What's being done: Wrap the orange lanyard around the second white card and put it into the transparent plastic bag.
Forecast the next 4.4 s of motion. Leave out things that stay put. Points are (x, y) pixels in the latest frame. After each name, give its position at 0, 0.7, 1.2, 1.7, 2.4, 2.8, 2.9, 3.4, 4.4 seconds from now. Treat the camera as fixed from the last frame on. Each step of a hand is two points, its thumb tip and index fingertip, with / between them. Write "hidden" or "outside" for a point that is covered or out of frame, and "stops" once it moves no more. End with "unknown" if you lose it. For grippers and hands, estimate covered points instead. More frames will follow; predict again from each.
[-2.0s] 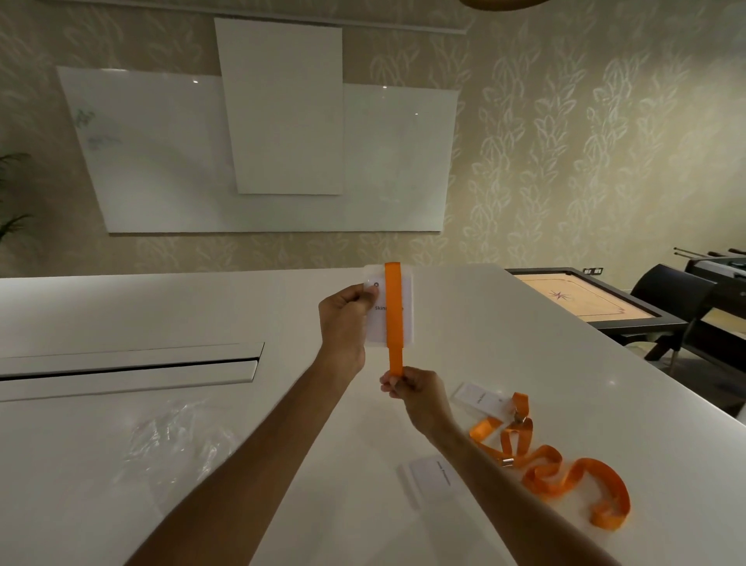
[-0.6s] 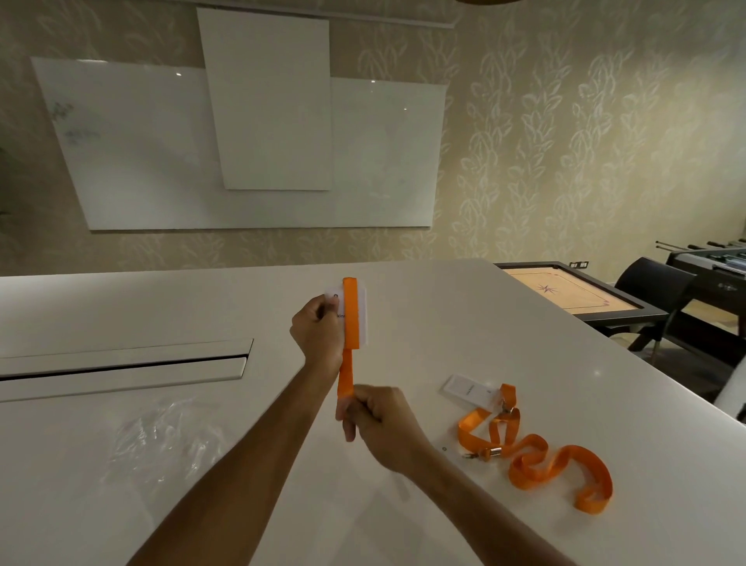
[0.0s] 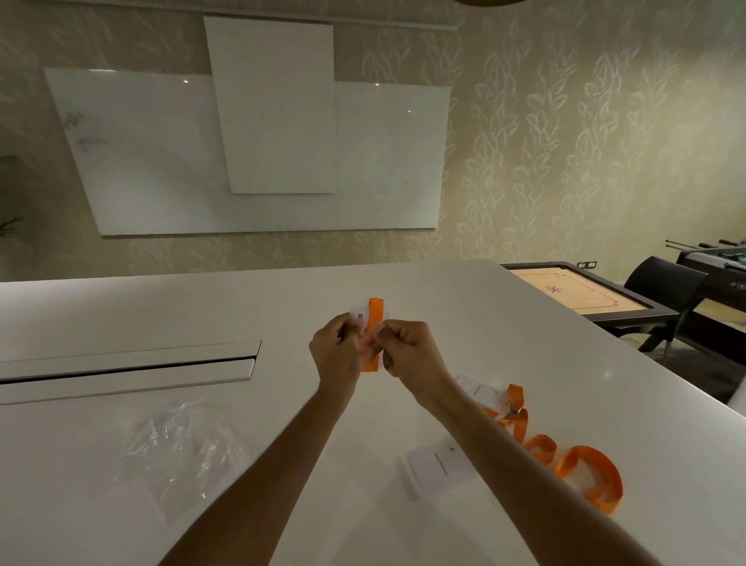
white card with orange lanyard: (372, 333) (378, 348) (373, 350) (357, 372) (322, 402) (323, 406) (324, 407) (329, 393) (374, 333)
transparent plastic bag: (186, 462) (186, 462) (186, 462) (186, 462) (186, 462) (185, 478) (186, 478) (206, 466) (334, 371)
left hand: (355, 320)/(362, 337) (364, 336)/(376, 342) (358, 334)/(367, 342) (341, 360)/(348, 355) (227, 411)/(222, 380) (247, 461)/(215, 415) (250, 465)/(214, 422) (267, 452)/(239, 408) (361, 385)/(330, 321)
right hand: (378, 323)/(367, 349) (377, 336)/(374, 317) (380, 337)/(378, 310) (367, 351)/(362, 344) (331, 378)/(324, 375) (329, 380)/(322, 378) (330, 381)/(324, 378) (340, 371)/(334, 367) (403, 321)/(402, 333)

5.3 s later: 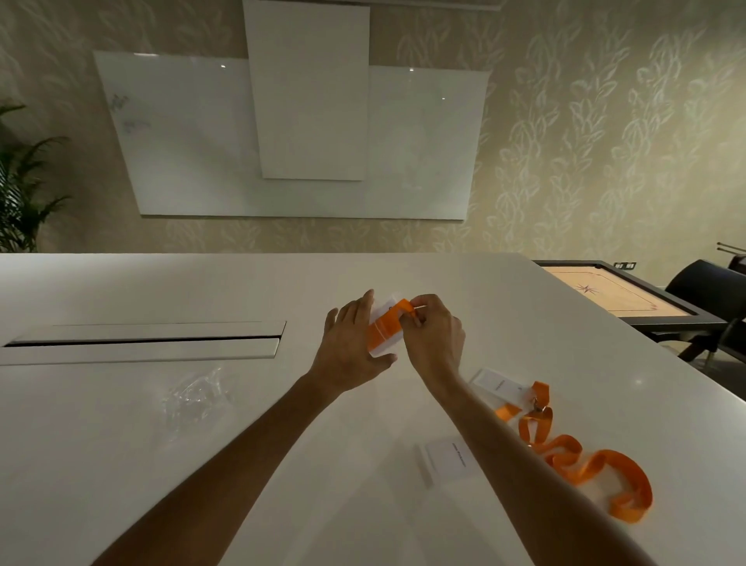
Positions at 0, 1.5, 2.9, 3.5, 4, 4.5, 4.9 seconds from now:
white card with orange lanyard: (388, 326) (376, 369) (357, 388) (306, 414) (206, 441) (16, 464) outside
transparent plastic bag: (380, 333) (374, 368) (358, 389) (306, 419) (198, 448) outside outside
left hand: (398, 358)/(370, 297) (355, 337)/(367, 335) (326, 352)/(336, 349) (268, 380)/(275, 375) (160, 411)/(169, 408) outside outside
right hand: (412, 309)/(411, 303) (383, 343)/(379, 339) (376, 353)/(362, 345) (317, 378)/(314, 373) (241, 437)/(233, 434) (69, 451)/(50, 448) outside

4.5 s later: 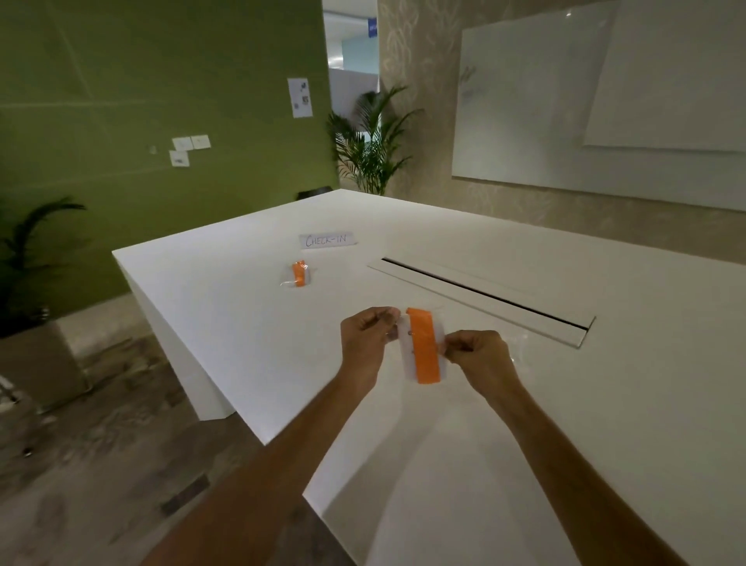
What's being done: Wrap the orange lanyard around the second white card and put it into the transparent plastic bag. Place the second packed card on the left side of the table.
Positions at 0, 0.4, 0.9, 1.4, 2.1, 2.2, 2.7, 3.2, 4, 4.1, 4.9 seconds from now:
white card with orange lanyard: (424, 347) (354, 312) (328, 300) (328, 281) (327, 270) (327, 269) (328, 270) (330, 270) (330, 270) (330, 270) hidden
transparent plastic bag: (421, 347) (348, 312) (323, 300) (322, 282) (323, 271) (323, 269) (325, 271) (326, 270) (326, 270) (326, 270) hidden
left hand: (392, 311)/(396, 311) (311, 290)/(319, 294) (296, 301)/(291, 299) (298, 308)/(282, 296) (297, 308)/(281, 297) (298, 308)/(282, 296) (297, 308)/(281, 296) (297, 307)/(280, 295) (335, 297)/(322, 281) (355, 292)/(343, 274) (596, 353)/(578, 321)
right hand: (439, 351)/(432, 344) (371, 317)/(365, 311) (344, 303)/(339, 302) (340, 285)/(338, 285) (339, 273)/(341, 270) (339, 270)/(340, 267) (337, 268)/(346, 270) (346, 264)/(352, 266) (423, 281)/(428, 277) (439, 285)/(443, 280) (719, 408)/(731, 395)

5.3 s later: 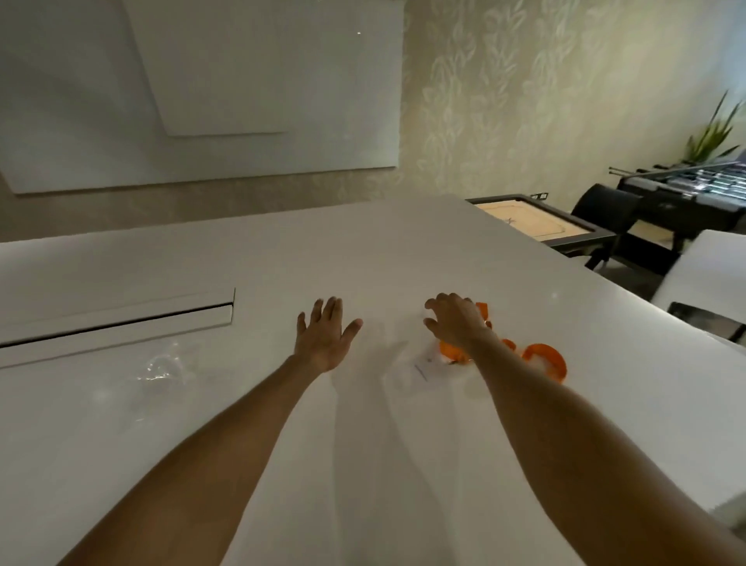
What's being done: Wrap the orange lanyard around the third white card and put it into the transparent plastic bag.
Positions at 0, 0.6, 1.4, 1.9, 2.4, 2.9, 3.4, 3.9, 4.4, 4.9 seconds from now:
white card with orange lanyard: (481, 313) (481, 313) (452, 310) (424, 264) (373, 231) (361, 216) (387, 197) (375, 171) (342, 134) (336, 136)
left hand: (356, 321)/(336, 299) (401, 338)/(384, 316) (397, 339)/(381, 319) (372, 286)/(358, 275) (357, 214)/(362, 213) (341, 224)/(346, 213) (368, 209)/(370, 194) (354, 185)/(355, 168) (318, 152)/(316, 135) (301, 154)/(299, 139)
right hand: (425, 317)/(427, 304) (467, 314)/(471, 295) (457, 319)/(463, 302) (426, 278)/(421, 240) (388, 241)/(361, 204) (380, 220)/(374, 197) (385, 226)/(374, 209) (378, 236)/(373, 241) (363, 251)/(361, 264) (372, 264)/(386, 286)

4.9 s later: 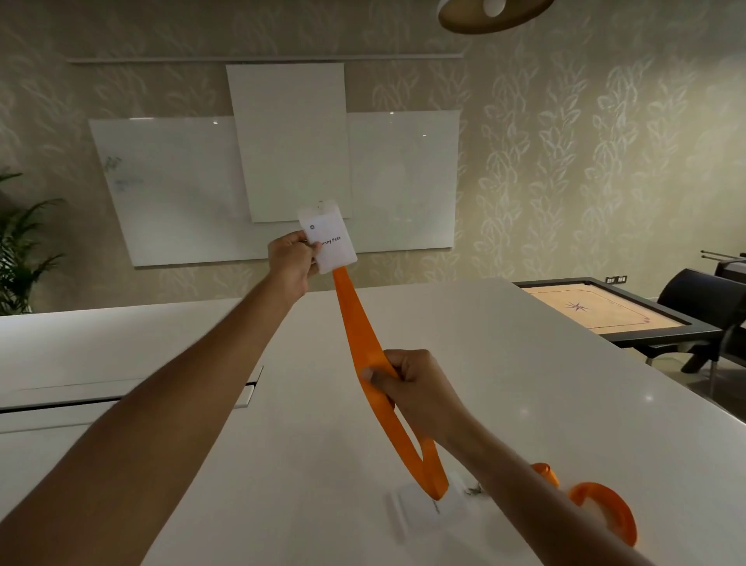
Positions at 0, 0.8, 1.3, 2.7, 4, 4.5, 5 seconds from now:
white card with orange lanyard: (329, 239) (266, 232) (249, 216) (367, 364) (341, 319) (342, 345) (372, 383)
left hand: (319, 249)/(319, 235) (261, 241)/(257, 229) (240, 227)/(239, 217) (351, 359)/(360, 350) (323, 336)/(331, 314) (321, 358)/(337, 344) (351, 399)/(365, 382)
right hand: (364, 367)/(377, 394) (383, 435)/(383, 453) (385, 431)/(378, 433) (416, 190)/(397, 183) (366, 406)/(360, 419) (363, 385)/(357, 406) (378, 364)/(368, 370)

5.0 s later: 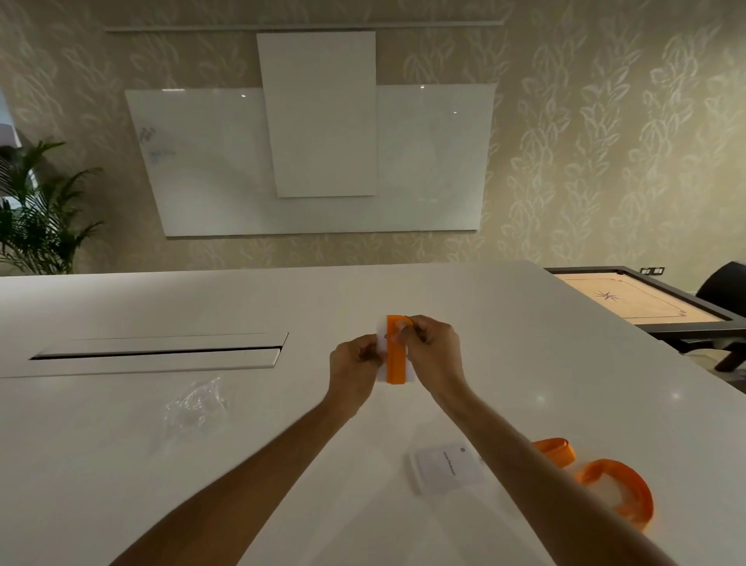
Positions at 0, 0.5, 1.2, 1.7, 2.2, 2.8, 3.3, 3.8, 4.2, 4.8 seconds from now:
white card with orange lanyard: (396, 349) (386, 366) (373, 377) (362, 385) (363, 379) (382, 377) (382, 374) (391, 359) (390, 343) (385, 351)
transparent plastic bag: (195, 407) (195, 407) (203, 400) (209, 396) (226, 399) (297, 425) (294, 434) (327, 370) (351, 370) (353, 364)
left hand: (375, 363)/(389, 348) (369, 368)/(378, 363) (259, 376)/(217, 373) (219, 410)/(171, 394) (252, 386)/(219, 354) (302, 368)/(282, 386) (322, 426)/(290, 396) (335, 392)/(325, 344) (353, 390)/(340, 339) (356, 385)/(344, 337)
right hand: (403, 330)/(393, 336) (397, 346)/(390, 331) (386, 360)/(381, 355) (374, 366)/(368, 360) (379, 360)/(373, 354) (398, 361)/(393, 353) (399, 358)/(394, 352) (413, 348)/(407, 344) (415, 338)/(409, 340) (409, 346)/(405, 350)

